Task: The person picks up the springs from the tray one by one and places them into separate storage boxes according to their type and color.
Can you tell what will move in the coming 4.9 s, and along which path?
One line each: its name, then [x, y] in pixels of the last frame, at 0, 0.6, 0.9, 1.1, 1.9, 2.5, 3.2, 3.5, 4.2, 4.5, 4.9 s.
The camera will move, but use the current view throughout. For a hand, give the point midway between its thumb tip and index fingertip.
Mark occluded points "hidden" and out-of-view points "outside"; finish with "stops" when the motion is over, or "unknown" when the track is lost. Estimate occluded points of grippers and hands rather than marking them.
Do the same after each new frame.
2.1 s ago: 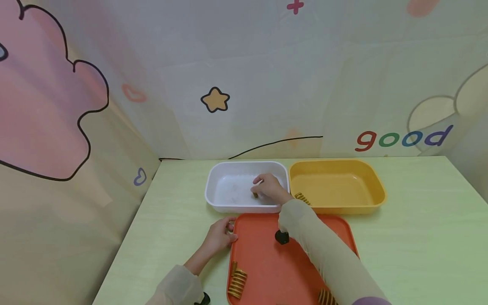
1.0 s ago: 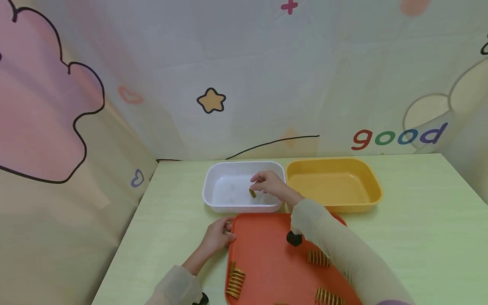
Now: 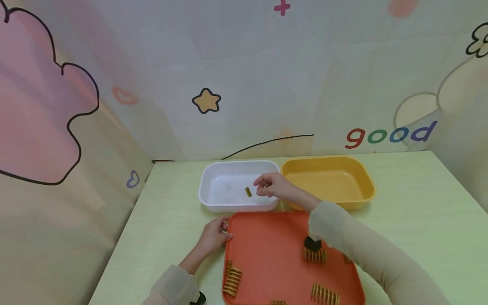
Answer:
right hand: [257, 187] [262, 195] [266, 199] [269, 203] [283, 216] [294, 227] [302, 237] [306, 239] [311, 249] stops

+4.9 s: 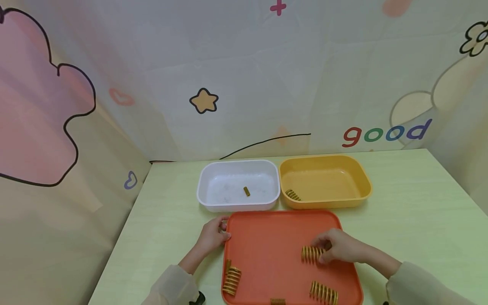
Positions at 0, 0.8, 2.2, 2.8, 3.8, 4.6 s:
large gold coil spring: [313, 254] [311, 237] [308, 209] [307, 198] [304, 188] [300, 180]
right hand: [312, 248] [309, 232] [308, 207] [307, 196] [304, 187] [300, 180]

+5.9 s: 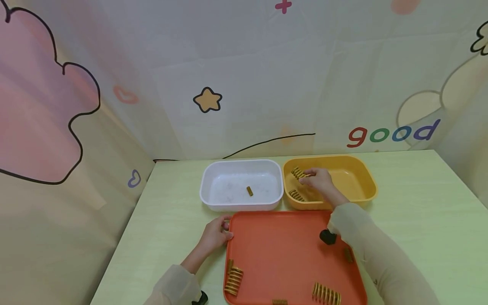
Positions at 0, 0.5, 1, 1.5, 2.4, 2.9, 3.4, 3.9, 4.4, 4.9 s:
right hand: [300, 175] [299, 176] [299, 179] [298, 178] [306, 175] [308, 179] [308, 183] [309, 188] [315, 195] [319, 203]

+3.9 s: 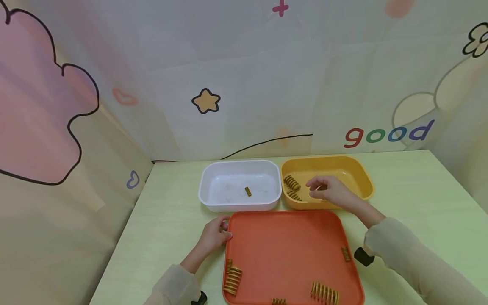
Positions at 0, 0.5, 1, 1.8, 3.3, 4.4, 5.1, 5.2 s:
small thin gold spring: [345, 254] [345, 254] [345, 254] [345, 254] [345, 254] [341, 253] [335, 250] [335, 247]
right hand: [306, 188] [312, 194] [316, 202] [325, 217] [333, 237] [337, 244] [334, 242] [334, 239]

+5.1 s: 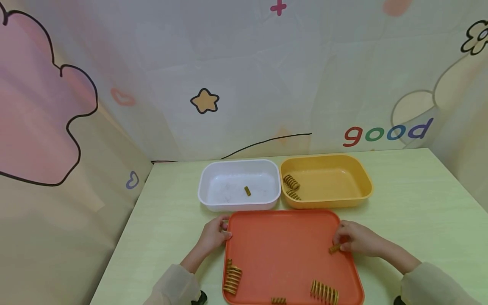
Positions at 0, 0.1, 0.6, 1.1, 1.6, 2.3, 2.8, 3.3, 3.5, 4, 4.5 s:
small thin gold spring: [335, 248] [334, 246] [330, 233] [323, 227] [318, 216] [305, 205] [295, 196] [285, 189] [282, 188] [277, 186] [271, 182]
right hand: [333, 241] [333, 238] [330, 228] [324, 222] [319, 213] [307, 203] [297, 196] [288, 190] [286, 188] [280, 186] [275, 182]

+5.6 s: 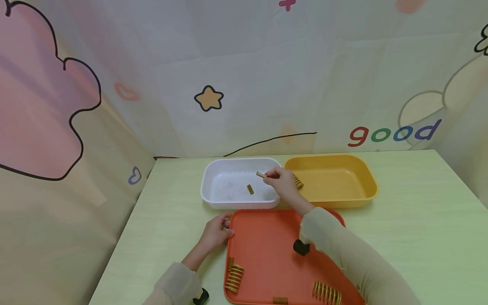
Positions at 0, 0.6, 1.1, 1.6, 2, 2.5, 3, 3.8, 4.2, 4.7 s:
small thin gold spring: [261, 175] [256, 173] [254, 173] [254, 174] [252, 177] [253, 180] [252, 182] hidden hidden hidden
right hand: [266, 176] [261, 174] [259, 174] [257, 174] stops

